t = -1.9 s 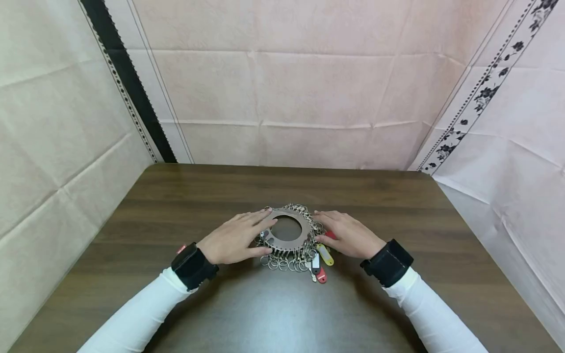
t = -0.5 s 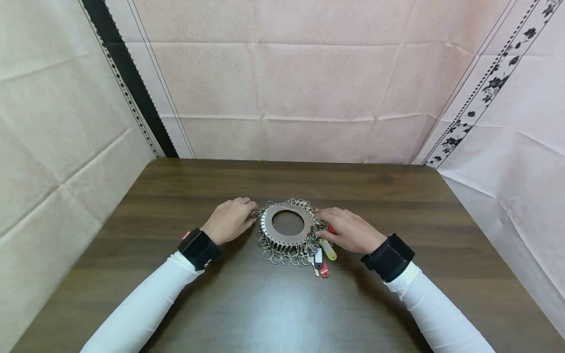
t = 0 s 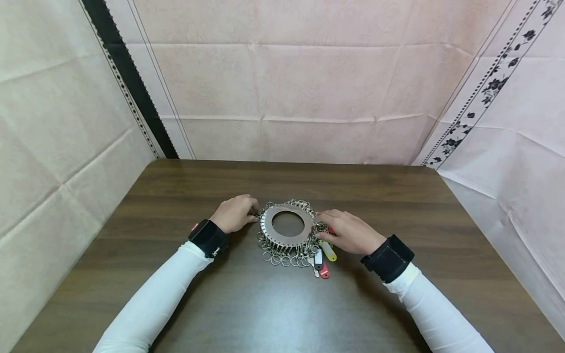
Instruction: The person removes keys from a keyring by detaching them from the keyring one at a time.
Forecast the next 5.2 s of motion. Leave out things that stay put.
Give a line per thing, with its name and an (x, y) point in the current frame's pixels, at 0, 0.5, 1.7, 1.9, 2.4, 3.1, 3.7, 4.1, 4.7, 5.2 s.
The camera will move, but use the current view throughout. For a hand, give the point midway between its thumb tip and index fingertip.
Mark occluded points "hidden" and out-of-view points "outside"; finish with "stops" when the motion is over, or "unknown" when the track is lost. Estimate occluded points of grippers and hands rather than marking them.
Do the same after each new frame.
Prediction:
large metal key ring disc with small rings and colored tagged keys: (289, 227) (289, 227) (290, 222) (287, 220) (285, 212) (291, 210) (292, 211) (290, 212) (293, 210) (299, 210)
left hand: (256, 215) (253, 216) (269, 181) (275, 175) (283, 171) (292, 166) (293, 165) (291, 167) (288, 167) (283, 171)
right hand: (314, 230) (314, 230) (312, 225) (310, 223) (311, 219) (320, 204) (311, 190) (307, 197) stops

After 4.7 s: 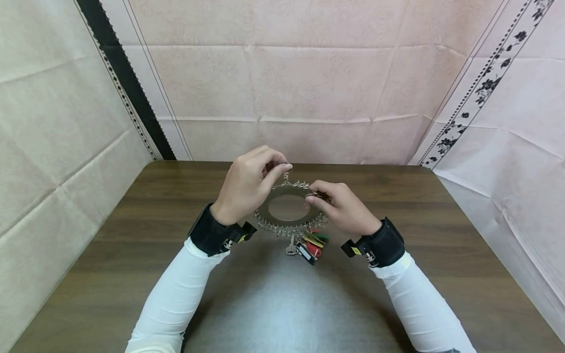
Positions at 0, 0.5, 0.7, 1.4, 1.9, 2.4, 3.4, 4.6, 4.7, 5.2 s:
large metal key ring disc with small rings and colored tagged keys: (290, 209) (295, 209) (297, 208) (303, 203) (304, 204) (295, 200) (278, 184) (274, 183) (274, 183) (270, 180)
left hand: (285, 167) (280, 171) (274, 171) (281, 181) (286, 195) (284, 182) (257, 161) (251, 155) (251, 156) (247, 153)
right hand: (305, 201) (307, 197) (308, 196) (315, 188) (315, 188) (315, 187) (311, 208) (300, 210) (302, 210) (319, 196)

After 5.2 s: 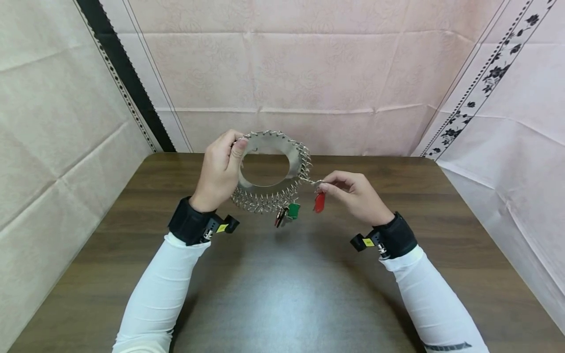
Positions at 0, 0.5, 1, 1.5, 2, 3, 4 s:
large metal key ring disc with small rings and colored tagged keys: (268, 173) (277, 177) (293, 179) (303, 185) (312, 191) (307, 205) (294, 216)
left hand: (245, 145) (255, 150) (268, 162) (275, 181) (286, 197) (287, 184) (298, 182)
right hand: (319, 190) (328, 178) (337, 166) (338, 159) (338, 154) (319, 164) (301, 178)

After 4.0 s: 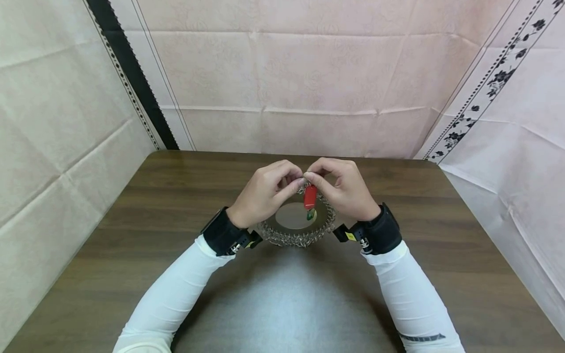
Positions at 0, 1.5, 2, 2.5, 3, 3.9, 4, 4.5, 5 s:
left hand: (302, 182) (295, 182) (290, 182) (289, 175) (291, 174) (296, 181) (296, 181) (292, 175) (288, 172)
right hand: (304, 178) (302, 184) (300, 183) (299, 176) (299, 174) (306, 181) (306, 180) (295, 189) (294, 179)

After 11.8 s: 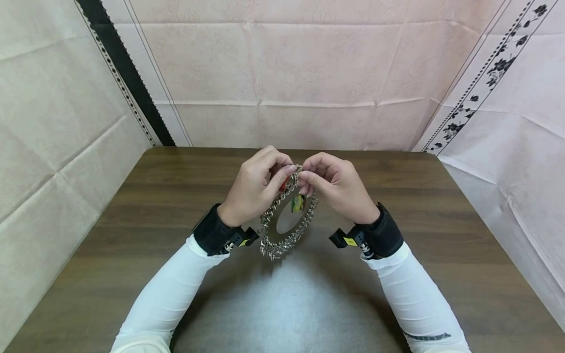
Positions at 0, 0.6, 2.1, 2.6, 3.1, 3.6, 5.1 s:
left hand: (291, 170) (296, 176) (299, 182) (296, 179) (295, 176) (293, 174) (298, 178)
right hand: (300, 176) (302, 180) (301, 188) (300, 184) (301, 179) (306, 175) (306, 172)

